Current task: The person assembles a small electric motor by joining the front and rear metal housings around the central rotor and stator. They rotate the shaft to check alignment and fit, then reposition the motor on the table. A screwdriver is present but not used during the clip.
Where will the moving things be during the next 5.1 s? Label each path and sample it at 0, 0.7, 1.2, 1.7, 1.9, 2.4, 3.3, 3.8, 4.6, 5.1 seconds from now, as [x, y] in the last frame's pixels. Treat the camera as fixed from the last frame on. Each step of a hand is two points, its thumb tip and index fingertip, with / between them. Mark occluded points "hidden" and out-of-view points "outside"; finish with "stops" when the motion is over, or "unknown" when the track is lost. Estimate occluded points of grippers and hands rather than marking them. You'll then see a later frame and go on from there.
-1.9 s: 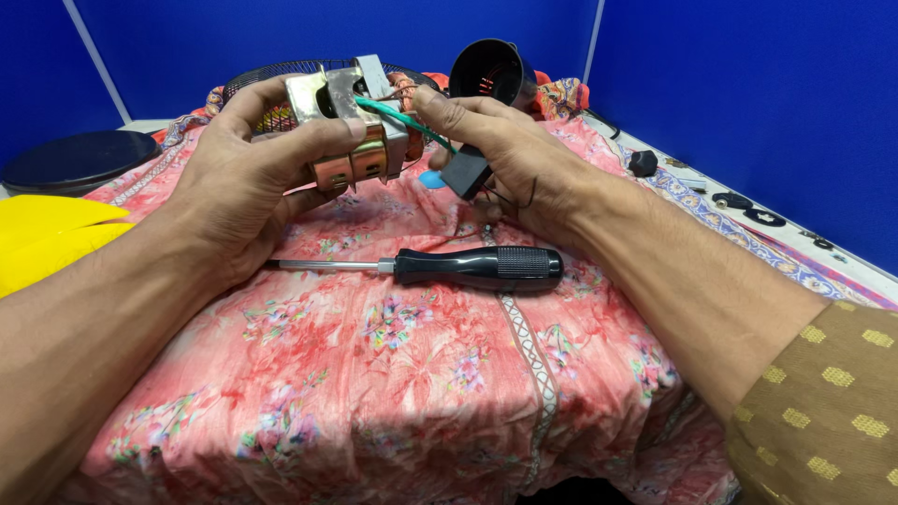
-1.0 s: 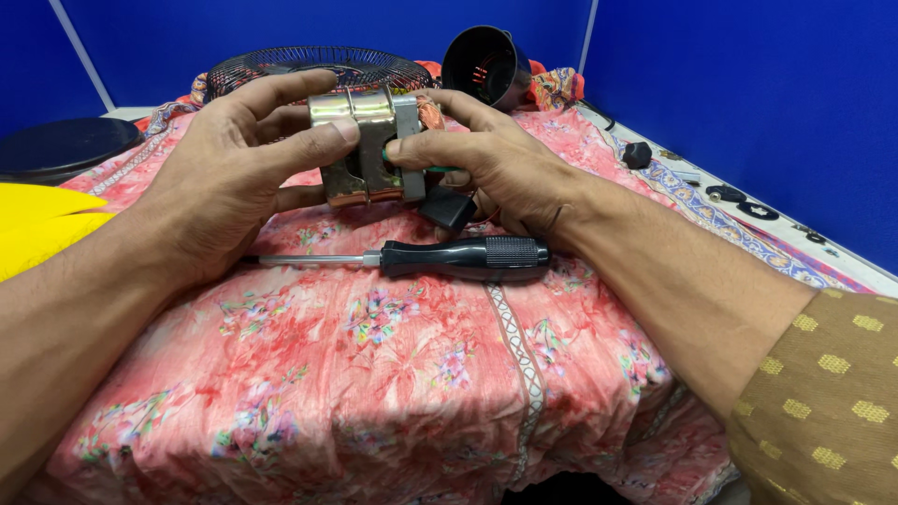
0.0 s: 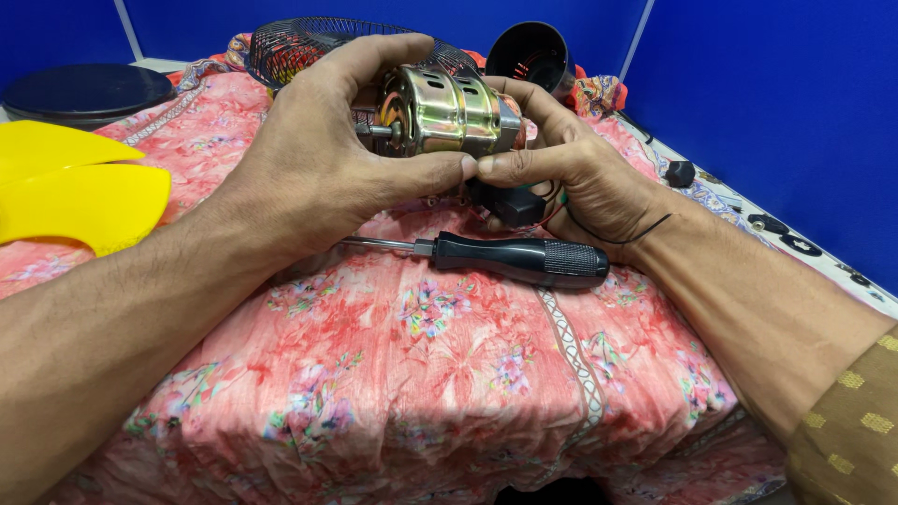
brass-colored electric motor with wired capacitor: [449, 119] [439, 129] [433, 131] [440, 143] [437, 146] [436, 149] [379, 142] [387, 144] stops
small metal screw: hidden hidden hidden hidden hidden hidden [592, 195] [588, 192] [520, 73] [439, 117]
left hand: [462, 175]/[429, 46] [464, 159]/[430, 59] [450, 202]/[413, 85] [445, 168]/[423, 88] [429, 167]/[426, 109] [434, 175]/[410, 91] [411, 153]/[304, 79] [415, 157]/[327, 81] [415, 156]/[328, 88] [412, 158]/[332, 90]
right hand: [489, 172]/[468, 87] [486, 167]/[463, 88] [467, 190]/[469, 66] [490, 138]/[469, 101] [494, 138]/[463, 105] [496, 143]/[466, 98] [639, 124]/[630, 118] [603, 191]/[599, 174] [537, 66]/[533, 65] [452, 120]/[448, 108]

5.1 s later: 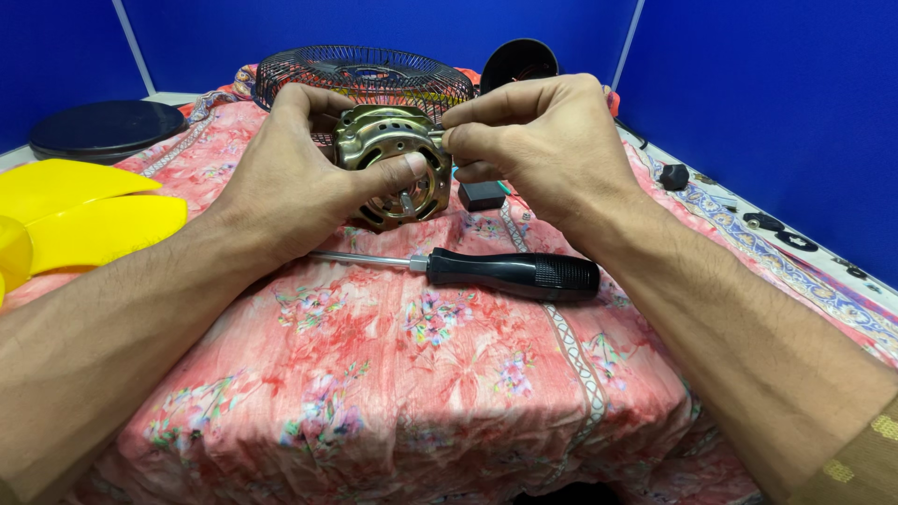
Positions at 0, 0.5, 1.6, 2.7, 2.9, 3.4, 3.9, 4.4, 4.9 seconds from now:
brass-colored electric motor with wired capacitor: [393, 164] [400, 166] [405, 164] [393, 141] [393, 144] [390, 148] [391, 151] [367, 157] [390, 153]
left hand: [414, 172]/[336, 111] [422, 186]/[352, 102] [427, 191]/[357, 100] [431, 186]/[349, 73] [431, 196]/[348, 78] [426, 196]/[336, 83] [427, 207]/[335, 88] [402, 141]/[285, 111] [294, 31]/[322, 105]
right hand: [450, 136]/[446, 124] [455, 146]/[450, 137] [468, 139]/[476, 137] [449, 134]/[452, 152] [450, 139]/[457, 152] [451, 134]/[451, 154] [447, 135]/[452, 151] [471, 168]/[491, 142] [391, 194]/[423, 127]

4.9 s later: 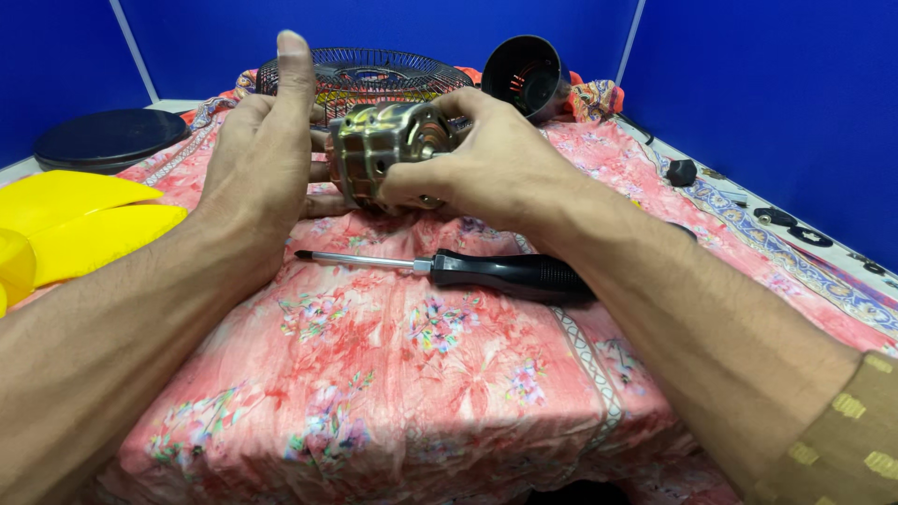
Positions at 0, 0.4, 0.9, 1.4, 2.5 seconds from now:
brass-colored electric motor with wired capacitor: [390, 156] [416, 165] [416, 157] [393, 149] [348, 150]
left hand: [292, 35]/[322, 108] [364, 123]/[381, 121] [390, 159]/[394, 106] [366, 127]/[380, 92] [375, 208]/[333, 101]
right hand: [392, 198]/[423, 129] [445, 197]/[447, 121] [454, 148]/[434, 117] [440, 156]/[437, 114] [625, 201]/[606, 177]

